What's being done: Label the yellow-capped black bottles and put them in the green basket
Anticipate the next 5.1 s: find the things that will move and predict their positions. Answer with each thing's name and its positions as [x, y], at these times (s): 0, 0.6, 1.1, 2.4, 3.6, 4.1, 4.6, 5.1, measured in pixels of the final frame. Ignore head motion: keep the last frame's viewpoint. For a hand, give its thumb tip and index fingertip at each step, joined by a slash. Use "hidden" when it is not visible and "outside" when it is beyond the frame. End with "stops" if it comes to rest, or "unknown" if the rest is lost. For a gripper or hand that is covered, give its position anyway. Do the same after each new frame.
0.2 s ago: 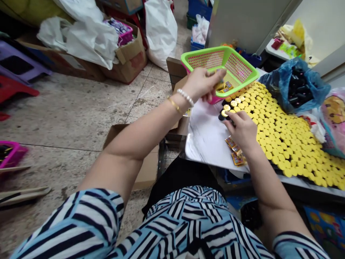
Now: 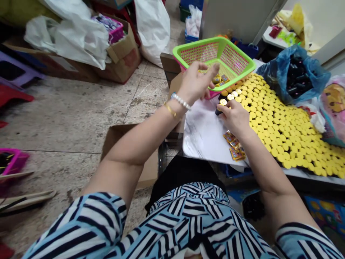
yellow-capped black bottle: [220, 107] [220, 107] [220, 107] [220, 107] [220, 107] [219, 110] [213, 135] [212, 139]
yellow printed label sleeve: hidden [229, 134] [228, 134] [212, 143] [203, 140] [202, 141] [201, 135] [202, 137]
left hand: [221, 63]/[212, 72] [218, 139]/[216, 139] [218, 137]/[213, 139] [207, 144]/[207, 143] [203, 144]/[201, 143] [198, 139]/[197, 141] [198, 134]/[200, 134] [200, 134]/[201, 136]
right hand: [221, 112]/[219, 106] [229, 134]/[229, 136] [228, 135]/[227, 136] [215, 143]/[216, 153] [206, 142]/[205, 145] [219, 112]/[217, 107] [217, 139]/[220, 129] [213, 145]/[216, 136]

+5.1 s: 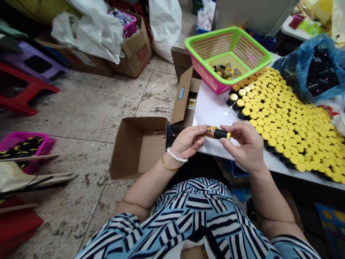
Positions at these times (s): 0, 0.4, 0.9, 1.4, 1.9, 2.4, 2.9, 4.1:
yellow printed label sleeve: [211, 132] [211, 133] [212, 134] [212, 132] [215, 132] [214, 138] [219, 136] [217, 134]
left hand: [210, 128]/[209, 130] [210, 129]/[209, 132] [212, 132]/[211, 136] [211, 131]/[211, 132] [211, 132]/[213, 133] [219, 147]/[219, 135] [221, 138]/[220, 134] [222, 130]/[219, 141]
right hand: [222, 140]/[227, 131] [223, 138]/[224, 132] [223, 135]/[228, 130] [229, 135]/[233, 131] [222, 138]/[227, 131] [219, 146]/[222, 133] [223, 148]/[228, 136] [221, 142]/[223, 136]

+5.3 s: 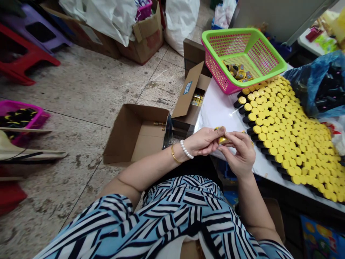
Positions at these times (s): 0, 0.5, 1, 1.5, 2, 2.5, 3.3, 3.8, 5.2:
yellow-capped black bottle: [222, 137] [250, 66] hidden hidden hidden hidden hidden hidden hidden
yellow printed label sleeve: [220, 133] [249, 65] hidden hidden hidden hidden hidden hidden hidden
yellow-capped black bottle: [241, 101] [241, 101] [242, 102] [230, 120] [230, 122] [230, 122] [230, 122] [230, 122] [248, 122]
yellow printed label sleeve: hidden hidden [242, 135] [228, 138] [223, 144] [224, 145] [221, 143] [215, 142] [231, 117]
left hand: [228, 126]/[218, 147] [225, 125]/[224, 131] [240, 107]/[239, 96] [229, 126]/[230, 116] [222, 146]/[217, 142] [221, 147]/[217, 144] [217, 146]/[214, 142] [212, 143]/[209, 141] [231, 116]/[229, 115]
right hand: [221, 147]/[226, 135] [267, 68]/[274, 55] [241, 138]/[241, 137] [226, 151]/[226, 143] [222, 149]/[223, 146] [226, 150]/[224, 151] [223, 150]/[221, 157] [217, 149]/[216, 155] [252, 129]/[254, 113]

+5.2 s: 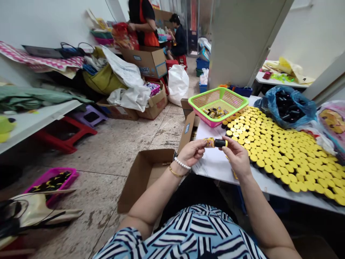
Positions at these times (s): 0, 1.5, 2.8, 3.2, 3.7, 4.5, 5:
yellow-capped black bottle: [220, 143] [221, 144] [210, 156] [211, 150] [212, 150] [208, 156] [212, 156]
yellow printed label sleeve: [210, 142] [213, 143] [208, 154] [209, 149] [211, 149] [208, 153] [211, 152]
left hand: [208, 141]/[210, 141] [213, 139]/[213, 142] [214, 157]/[213, 152] [213, 151]/[213, 150] [216, 152]/[215, 146] [211, 150]/[211, 158] [212, 151]/[212, 155]
right hand: [223, 147]/[223, 136] [222, 146]/[222, 138] [217, 161]/[216, 156] [214, 157]/[216, 150] [215, 157]/[216, 151] [212, 161]/[211, 157] [215, 159]/[215, 152]

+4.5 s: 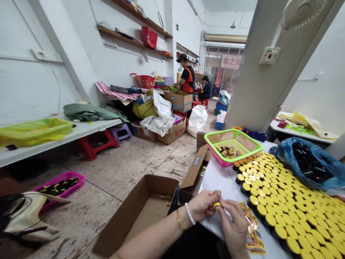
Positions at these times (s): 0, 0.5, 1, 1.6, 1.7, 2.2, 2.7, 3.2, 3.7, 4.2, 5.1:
yellow-capped black bottle: [217, 201] [221, 202] [221, 203] [225, 193] [226, 192] [222, 191] hidden hidden hidden hidden hidden
yellow printed label sleeve: [217, 197] [220, 197] [222, 201] [225, 191] [226, 189] [221, 189] hidden hidden hidden hidden hidden
yellow printed label sleeve: hidden hidden hidden hidden hidden hidden hidden [243, 209] [224, 194] [224, 196] [228, 199]
left hand: [221, 195]/[220, 205] [222, 196]/[221, 201] [223, 196]/[222, 204] [227, 191]/[224, 196] [228, 190]/[224, 195] [221, 187]/[219, 198] [218, 198]/[220, 197] [233, 203]/[231, 204] [222, 196]/[221, 202] [221, 195]/[220, 199] [223, 196]/[222, 198]
right hand: [220, 210]/[220, 204] [223, 208]/[225, 198] [225, 209]/[224, 208] [229, 200]/[230, 193] [230, 199]/[230, 194] [220, 200]/[224, 189] [239, 164]/[240, 163] [246, 210]/[245, 209] [226, 196]/[226, 207] [234, 200]/[238, 201] [236, 196]/[233, 204]

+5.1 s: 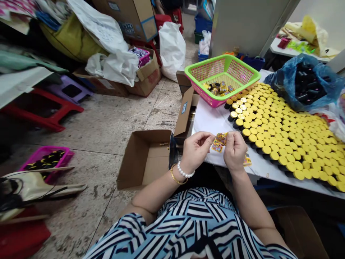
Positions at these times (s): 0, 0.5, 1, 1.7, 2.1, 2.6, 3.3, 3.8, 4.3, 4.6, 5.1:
yellow-capped black bottle: [233, 116] [233, 116] [233, 116] [232, 115] [216, 127] [212, 134] [212, 137] [210, 138] [215, 133] [216, 140] [214, 142]
yellow printed label sleeve: [221, 138] [216, 140] [209, 137] [205, 141] [200, 134] [202, 135] [205, 137] [207, 137] [212, 132] [214, 137] [214, 139]
left hand: [215, 137]/[215, 139] [215, 140]/[211, 141] [210, 140]/[207, 139] [202, 142]/[203, 140] [198, 135]/[197, 135] [200, 135]/[198, 134] [201, 136]/[203, 138] [213, 141]/[213, 135] [219, 137]/[217, 133] [220, 134]/[221, 135] [219, 132]/[218, 142]
right hand: [230, 133]/[226, 141] [222, 137]/[219, 143] [214, 139]/[211, 141] [231, 116]/[234, 110] [219, 127]/[221, 122] [214, 137]/[220, 131] [211, 143]/[217, 134] [214, 144]/[215, 137] [215, 141]/[219, 134] [221, 142]/[222, 140] [218, 145]/[218, 139]

